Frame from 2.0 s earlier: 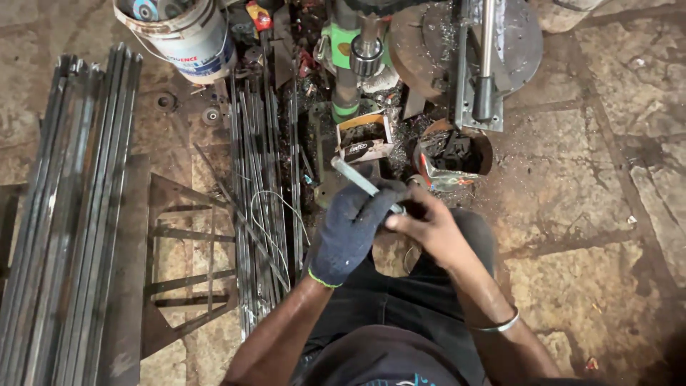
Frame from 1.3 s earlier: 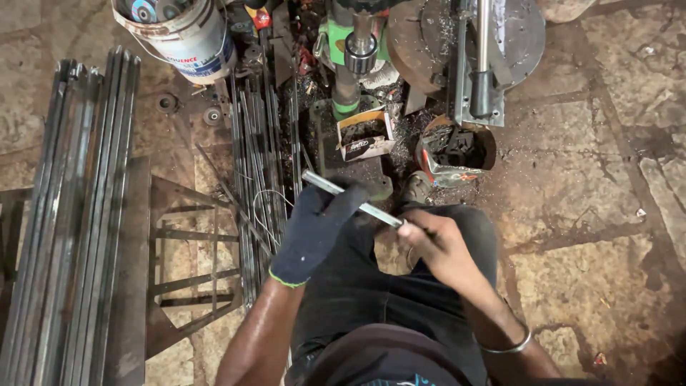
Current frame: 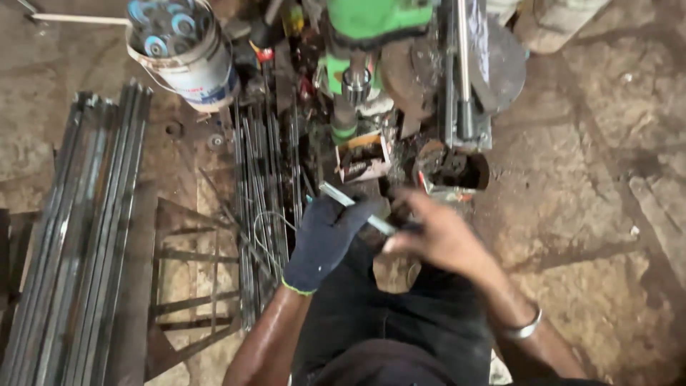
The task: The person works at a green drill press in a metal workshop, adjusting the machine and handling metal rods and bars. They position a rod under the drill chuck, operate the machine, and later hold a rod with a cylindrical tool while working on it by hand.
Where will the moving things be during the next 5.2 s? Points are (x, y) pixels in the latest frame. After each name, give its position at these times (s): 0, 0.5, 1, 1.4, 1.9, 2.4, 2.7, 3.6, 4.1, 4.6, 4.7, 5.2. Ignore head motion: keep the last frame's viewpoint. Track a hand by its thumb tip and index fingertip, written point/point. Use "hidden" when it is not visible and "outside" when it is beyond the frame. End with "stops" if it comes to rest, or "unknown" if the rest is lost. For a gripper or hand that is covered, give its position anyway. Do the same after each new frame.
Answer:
silver threaded metal rod: (367, 216) (365, 220) (370, 221) (368, 221) (373, 220) (383, 207) (383, 214) (382, 194) (409, 158) (404, 159) (404, 157) (405, 103)
left hand: (369, 209)/(371, 207) (363, 204)/(365, 202) (370, 207)/(371, 206) (364, 201)/(367, 200) (369, 196)/(371, 201) (392, 212)/(397, 198) (378, 200)/(384, 195) (377, 186)/(385, 179) (420, 170)/(419, 158) (418, 161)/(413, 160) (419, 156)/(412, 156) (415, 103)/(410, 102)
right hand: (396, 233)/(402, 186) (410, 213)/(415, 177) (398, 222)/(399, 191) (420, 202)/(415, 190) (401, 250)/(398, 243) (385, 243)/(394, 228) (416, 214)/(413, 198) (401, 217)/(408, 192) (408, 197)/(403, 198) (395, 200)/(392, 201) (395, 198)/(392, 199) (399, 144)/(404, 127)

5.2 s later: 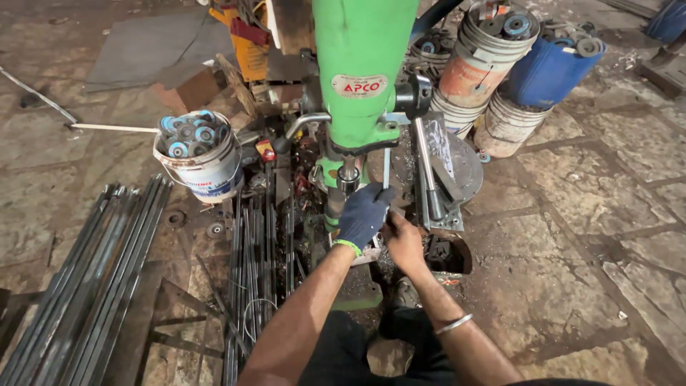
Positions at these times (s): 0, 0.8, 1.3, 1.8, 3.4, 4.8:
silver threaded metal rod: (386, 190) (386, 196) (407, 188) (363, 212) (352, 258) (391, 187)
left hand: (393, 189)/(390, 189) (395, 189)/(390, 188) (411, 191)/(416, 179) (365, 243)/(376, 238) (344, 285)/(343, 277) (393, 210)/(400, 204)
right hand: (384, 224)/(387, 210) (385, 224)/(392, 213) (413, 205)/(415, 186) (432, 174)/(442, 161) unknown

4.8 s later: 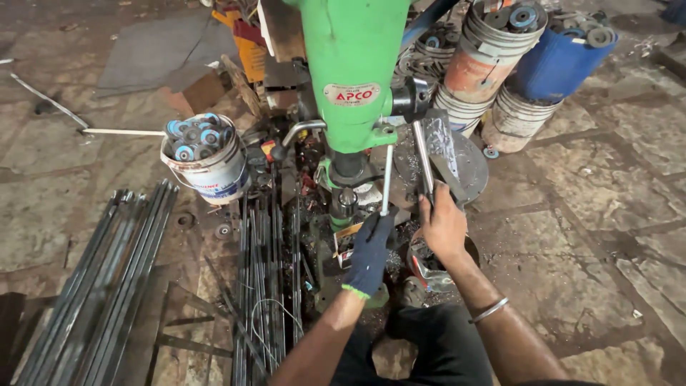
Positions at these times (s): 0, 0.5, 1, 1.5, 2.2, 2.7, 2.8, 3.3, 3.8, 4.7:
silver threaded metal rod: (386, 195) (385, 178) (389, 178) (387, 183) (508, 153) (329, 247) (320, 244) (322, 271) (379, 214) (389, 178)
drill press feed handle with black grips: (424, 166) (423, 161) (420, 161) (425, 162) (419, 133) (443, 77) (454, 53) (420, 168) (425, 167) (425, 162)
left hand: (388, 219)/(396, 212) (388, 192)/(388, 181) (393, 190)/(397, 185) (390, 199)/(391, 196) (468, 184)/(462, 171) (325, 284)/(328, 269) (318, 286)/(321, 272) (319, 303)/(311, 290) (381, 246)/(383, 235) (396, 198)/(398, 188)
right hand: (423, 197)/(435, 183) (419, 191)/(431, 179) (412, 183)/(427, 171) (425, 195)/(435, 186) (405, 138)/(403, 133) unknown

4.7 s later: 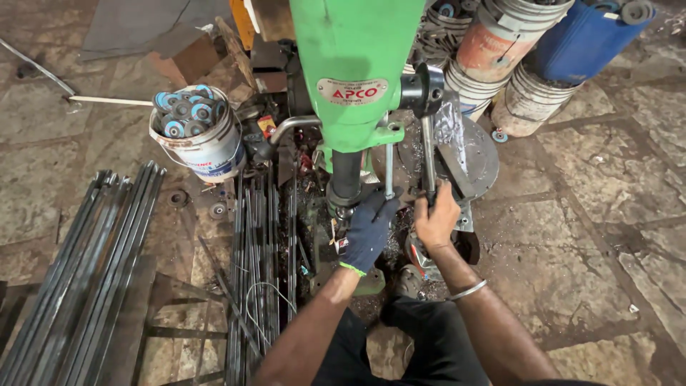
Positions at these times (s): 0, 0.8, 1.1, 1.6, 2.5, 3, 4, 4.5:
silver threaded metal rod: (389, 180) (402, 168) (408, 162) (416, 138) (421, 148) (423, 156) (422, 251) (422, 251)
drill press feed handle with black grips: (430, 161) (432, 160) (437, 159) (438, 159) (454, 161) (461, 166) (506, 79) (506, 139)
left hand: (396, 203)/(399, 191) (400, 179)/(396, 176) (399, 178)/(393, 170) (398, 160)/(399, 157) (396, 168)/(388, 162) (394, 173)/(387, 158) (448, 246)/(462, 222) (432, 235)/(431, 214)
right hand: (424, 196)/(434, 183) (423, 195)/(436, 181) (423, 195)/(434, 182) (422, 193)/(432, 182) (421, 194)/(433, 182) (427, 202)/(439, 188) (561, 30)/outside outside

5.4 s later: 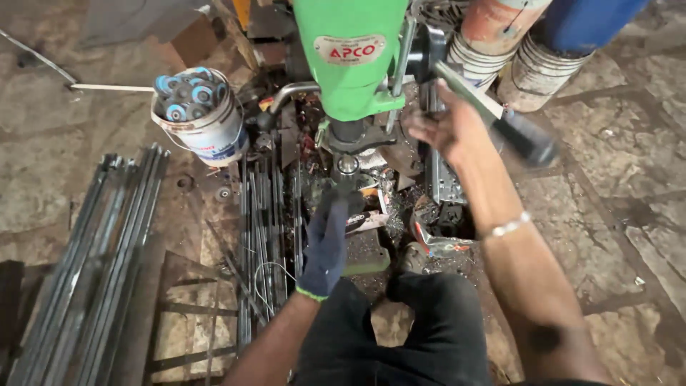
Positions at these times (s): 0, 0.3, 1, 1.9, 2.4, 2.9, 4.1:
silver threaded metal rod: (400, 73) (400, 73) (432, 76) (438, 85) (428, 82) (416, 81) (424, 75)
small steel nut: hidden hidden hidden (464, 206) (374, 149) (374, 142) hidden
left hand: (343, 201)/(352, 181) (369, 178)/(372, 162) (383, 130)/(378, 122) (379, 132)/(377, 133) (377, 135)/(378, 126) (365, 141)/(370, 127) (373, 141)/(374, 133)
right hand: (445, 83)/(431, 88) (440, 136)/(439, 124) (464, 185)/(471, 188) (470, 210)/(462, 204) (379, 157)/(377, 154) (375, 143)/(374, 143) (404, 141)/(371, 134)

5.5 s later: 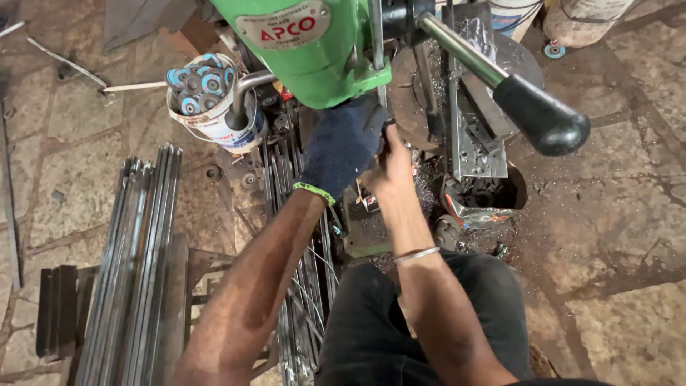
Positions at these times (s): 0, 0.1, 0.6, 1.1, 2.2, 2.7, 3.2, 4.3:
silver threaded metal rod: (378, 58) (378, 58) (370, 48) (363, 46) (370, 26) (369, 29) (358, 21) (376, 36)
drill press feed handle with black grips: (496, 80) (496, 80) (496, 80) (496, 80) (496, 80) (496, 80) (496, 80) (462, 75)
left hand: (382, 114)/(377, 117) (382, 111)/(377, 115) (378, 115)/(378, 107) (376, 111)/(375, 103) (378, 96)/(374, 82) (375, 118)/(376, 101) (370, 107)/(372, 100) (374, 164)/(381, 152)
right hand: (390, 120)/(377, 123) (389, 118)/(382, 128) (389, 120)/(378, 120) (390, 115)/(370, 107) (394, 107)/(371, 102) (379, 114)/(372, 103) (387, 113)/(363, 102) (503, 128)/(502, 86)

